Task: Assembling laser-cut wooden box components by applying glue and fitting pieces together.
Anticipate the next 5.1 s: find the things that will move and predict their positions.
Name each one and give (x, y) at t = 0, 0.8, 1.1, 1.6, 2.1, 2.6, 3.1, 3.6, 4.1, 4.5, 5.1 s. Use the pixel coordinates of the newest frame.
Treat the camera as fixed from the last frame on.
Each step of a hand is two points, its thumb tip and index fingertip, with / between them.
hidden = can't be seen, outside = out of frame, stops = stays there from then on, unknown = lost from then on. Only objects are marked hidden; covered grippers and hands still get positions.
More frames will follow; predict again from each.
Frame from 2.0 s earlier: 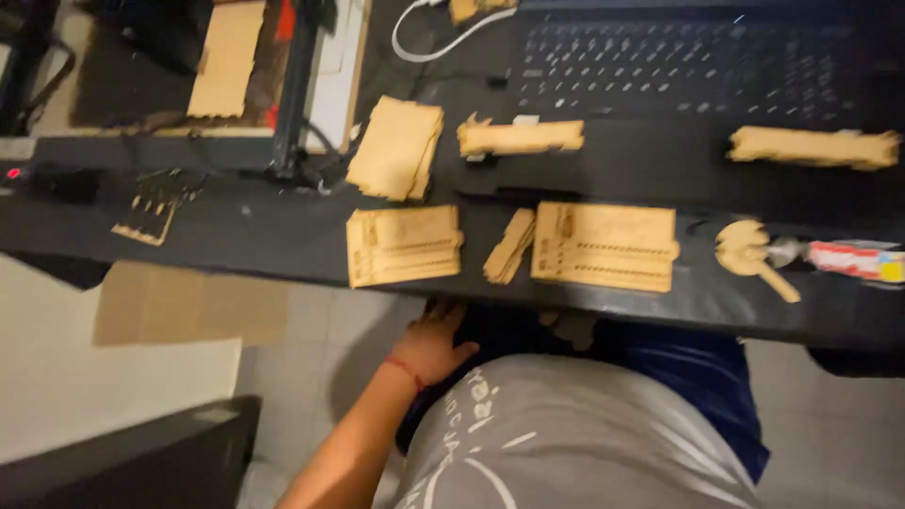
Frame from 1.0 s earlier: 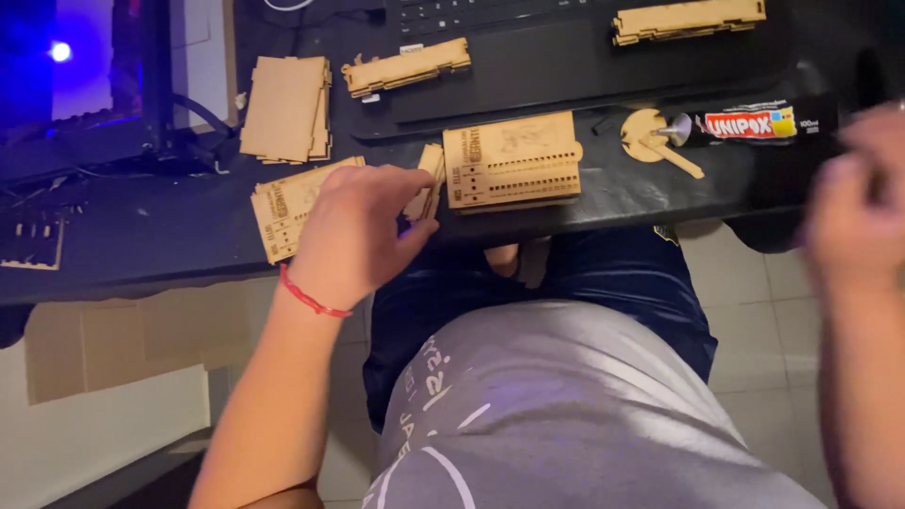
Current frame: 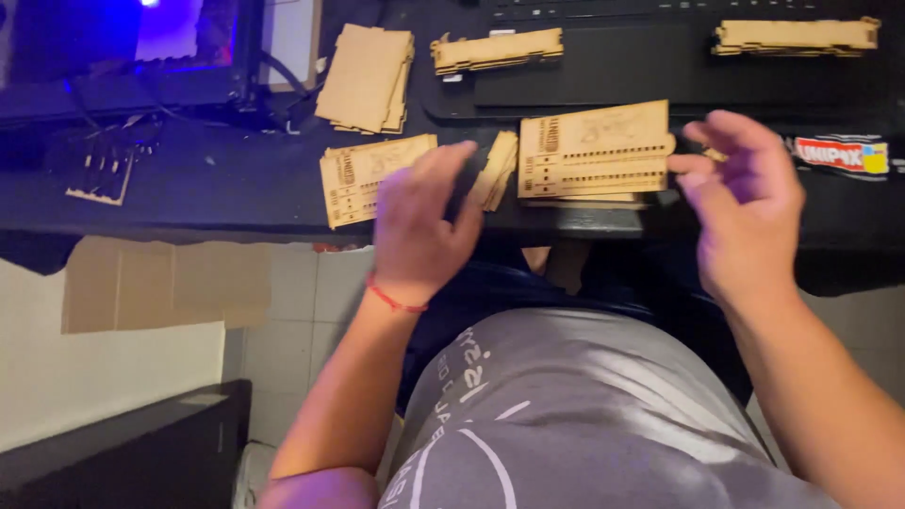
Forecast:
engraved hinged wooden box lid: (595, 150) (549, 116) (561, 115) (542, 116) (516, 116) stops
flat tabbed wooden strip: (495, 168) (503, 158) (465, 140) (428, 148) (417, 164) stops
notched wooden side strip: hidden hidden (498, 167) (505, 165) (408, 235) (608, 251) (731, 268) (697, 253) (752, 242) (753, 237) (753, 232)
small wooden glue applicator stick: (766, 178) (766, 178) (766, 178) (766, 178) (766, 178) (766, 178) (766, 178) (780, 176) (762, 174) (768, 169) (784, 171)
left hand: (476, 190)/(479, 154) (483, 190)/(481, 169) (449, 175)/(449, 142) (491, 195)/(469, 197) (402, 250)/(409, 249) (569, 270)/(605, 268) (711, 287)/(721, 280) (685, 278)/(687, 261) (709, 248)/(708, 237) (710, 242)/(711, 236) (704, 242)/(706, 238)
right hand: (685, 172)/(712, 122) (585, 145)/(594, 95) (587, 150)/(600, 96) (569, 157)/(567, 109) (581, 203)/(588, 152) (666, 247)/(663, 197) (759, 245)/(775, 216) (791, 201)/(803, 180) (779, 187)/(778, 177) (792, 179)/(785, 170) (801, 181)/(798, 171)

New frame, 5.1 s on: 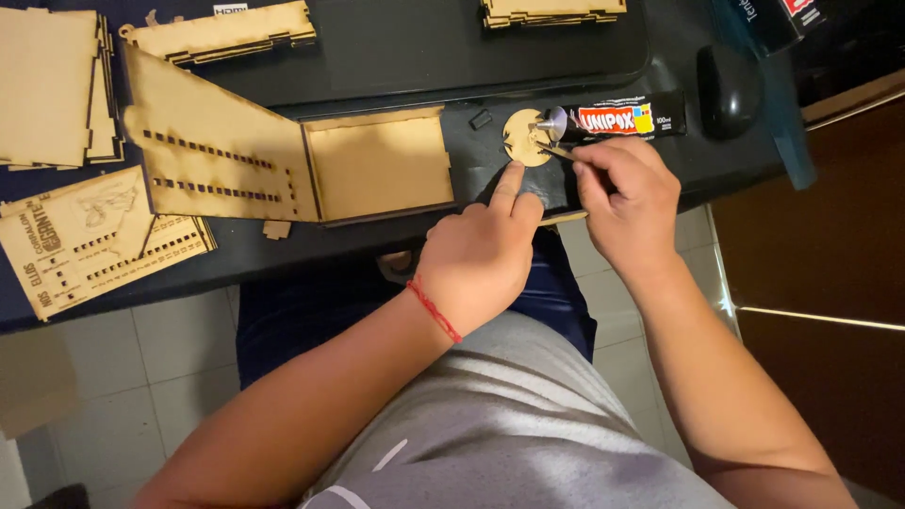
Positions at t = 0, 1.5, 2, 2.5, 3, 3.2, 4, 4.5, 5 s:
notched wooden side strip: (550, 219) (527, 282) (525, 288) (524, 288) (524, 287) (524, 286) (520, 285) (519, 289) (522, 292)
small wooden glue applicator stick: (564, 153) (573, 155) (553, 150) (568, 140) (570, 133) (571, 133) (608, 122) (628, 95) (687, 51)
left hand: (512, 237)/(513, 232) (496, 277)/(497, 279) (497, 286)/(498, 282) (499, 288)/(500, 279) (495, 284)/(499, 279) (495, 285)/(498, 278) (490, 287)/(488, 291) (489, 292)/(483, 302) (489, 293)/(480, 307)
right hand: (581, 159)/(576, 150) (571, 172)/(581, 162) (575, 152)/(566, 145) (579, 148)/(565, 132) (586, 140)/(581, 120) (580, 142)/(578, 122) (607, 130)/(609, 103) (631, 103)/(628, 81) (711, 60)/(705, 28)

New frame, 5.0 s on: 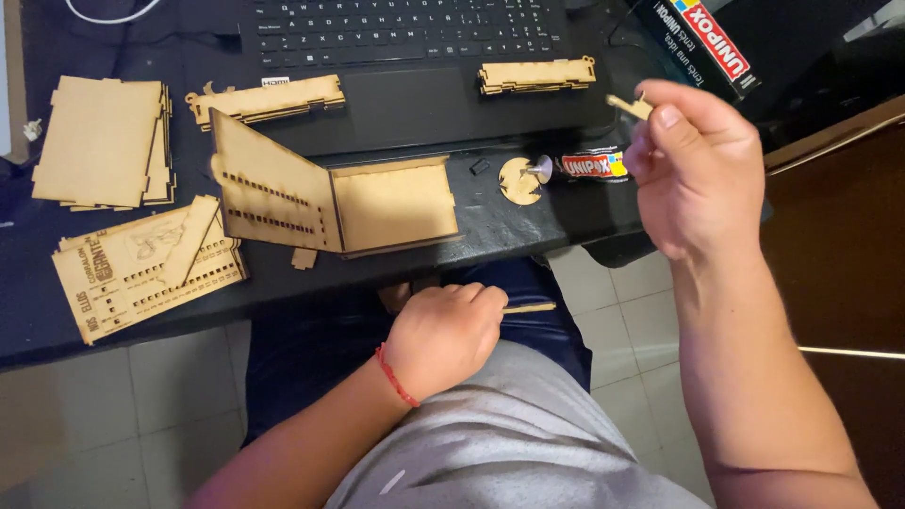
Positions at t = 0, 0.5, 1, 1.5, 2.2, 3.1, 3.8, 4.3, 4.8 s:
notched wooden side strip: (518, 310) (513, 255) (543, 285) (553, 299) (533, 342) (546, 301) (553, 307) (556, 314) (558, 318)
small wooden glue applicator stick: (635, 107) (641, 187) (615, 287) (588, 288) (683, 313) (619, 315) (594, 289) (600, 283) (609, 275)
left hand: (488, 312)/(480, 325) (503, 279)/(508, 286) (521, 310)/(538, 306) (530, 324)/(545, 317) (504, 306)/(529, 319) (543, 346)/(544, 327) (544, 354)/(537, 345) (545, 357)/(537, 349) (546, 360)/(537, 354)
right hand: (653, 113)/(648, 91) (662, 198)/(647, 171) (613, 296)/(620, 281) (596, 297)/(602, 285) (677, 330)/(692, 311) (619, 318)/(633, 309) (604, 296)/(610, 289) (616, 285)/(618, 290) (627, 280)/(628, 280)

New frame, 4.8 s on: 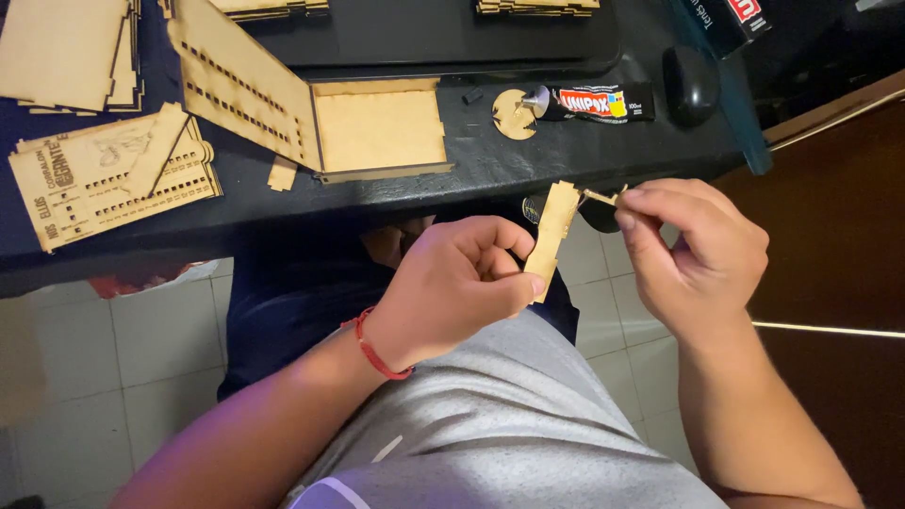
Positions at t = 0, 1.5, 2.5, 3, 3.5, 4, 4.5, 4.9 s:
notched wooden side strip: (550, 240) (555, 248) (556, 247) (554, 241) (554, 235) (552, 232) (470, 167) (477, 178)
small wooden glue applicator stick: (605, 198) (606, 215) (620, 219) (609, 247) (578, 261) (576, 269) (566, 151) (531, 117)
left hand: (535, 285)/(525, 278) (540, 293)/(531, 286) (540, 289)/(533, 283) (536, 276)/(530, 276) (538, 263)/(536, 272) (534, 258)/(530, 268) (467, 199)/(472, 196) (472, 209)/(473, 201)
right hand: (624, 203)/(626, 202) (626, 218)/(624, 231) (634, 224)/(630, 216) (623, 251)/(618, 244) (600, 268)/(597, 265) (598, 275)/(591, 272) (578, 164)/(579, 156) (546, 132)/(543, 126)

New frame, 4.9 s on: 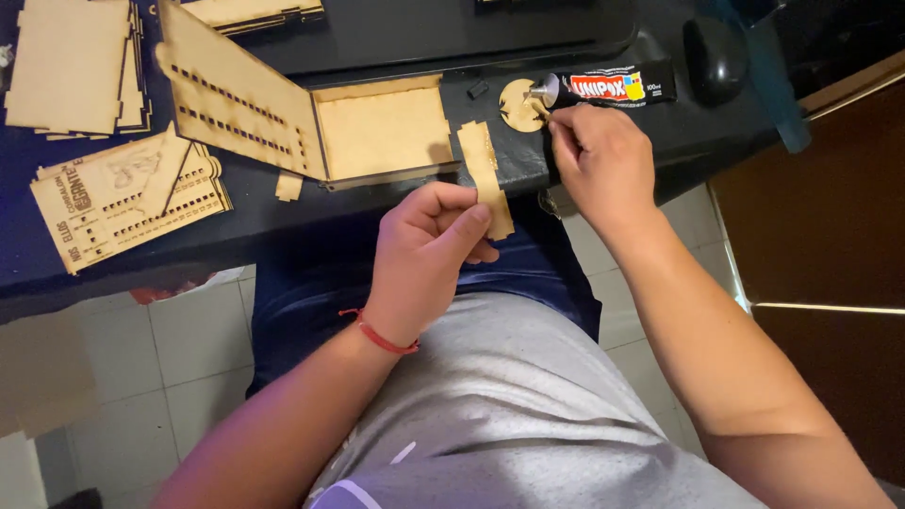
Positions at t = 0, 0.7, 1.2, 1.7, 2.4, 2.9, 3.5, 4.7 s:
notched wooden side strip: (485, 180) (506, 103) (505, 97) (513, 106) (542, 149) (545, 155) (560, 163) (573, 164)
small wooden glue applicator stick: (542, 109) (539, 105) (552, 103) (612, 32) (597, 184) (584, 186) (595, 187) (609, 200)
left hand: (481, 212)/(482, 203) (499, 131)/(503, 129) (504, 119)/(504, 116) (514, 132)/(514, 135) (527, 181)/(533, 192) (531, 186)/(535, 200) (541, 196)/(545, 211) (556, 194)/(560, 207)
right hand: (558, 123)/(555, 117) (554, 116)/(550, 111) (572, 101)/(563, 110) (630, 33)/(625, 39) (623, 190)/(624, 182) (604, 189)/(604, 185) (624, 183)/(619, 184) (634, 200)/(629, 201)

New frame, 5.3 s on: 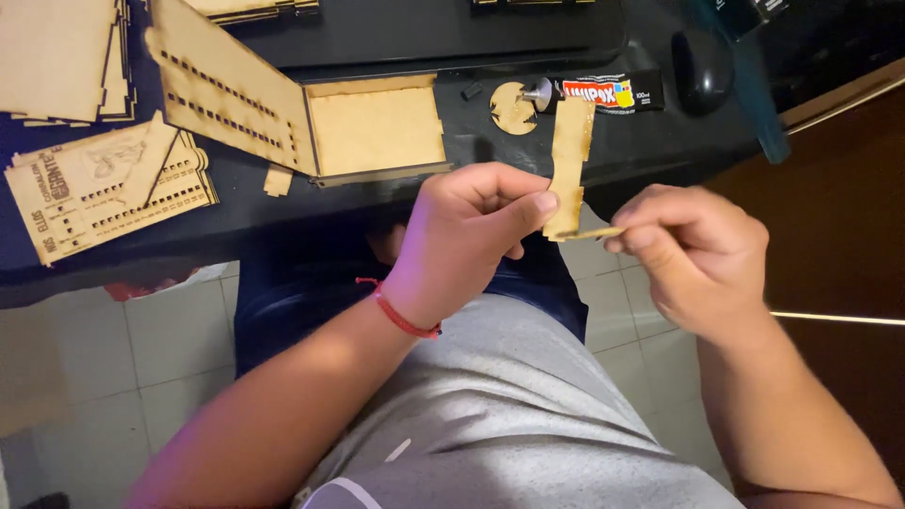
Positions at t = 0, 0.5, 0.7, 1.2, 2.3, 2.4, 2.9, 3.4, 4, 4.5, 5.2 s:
notched wooden side strip: (568, 168) (567, 171) (566, 173) (568, 180) (571, 188) (572, 189) (580, 199) (588, 211) (585, 213) (579, 205) (562, 197)
small wooden glue applicator stick: (597, 233) (592, 245) (593, 238) (607, 248) (610, 220) (611, 213) (626, 206) (617, 209) (658, 213) (661, 227) (705, 145)
left hand: (549, 201)/(551, 207) (549, 205)/(555, 205) (550, 209)/(552, 214) (549, 213)/(549, 232) (557, 219)/(560, 234) (554, 222)/(558, 239) (556, 230)/(567, 234) (562, 236)/(580, 232) (556, 235)/(577, 234) (551, 229)/(571, 225) (531, 226)/(540, 240)
right hand: (625, 228)/(619, 228) (611, 244)/(604, 238) (620, 237)/(617, 233) (635, 244)/(628, 247) (634, 224)/(634, 222) (638, 215)/(638, 212) (647, 211)/(653, 201) (630, 219)/(641, 208) (681, 216)/(682, 223) (693, 240)/(691, 218) (735, 145)/(751, 120)

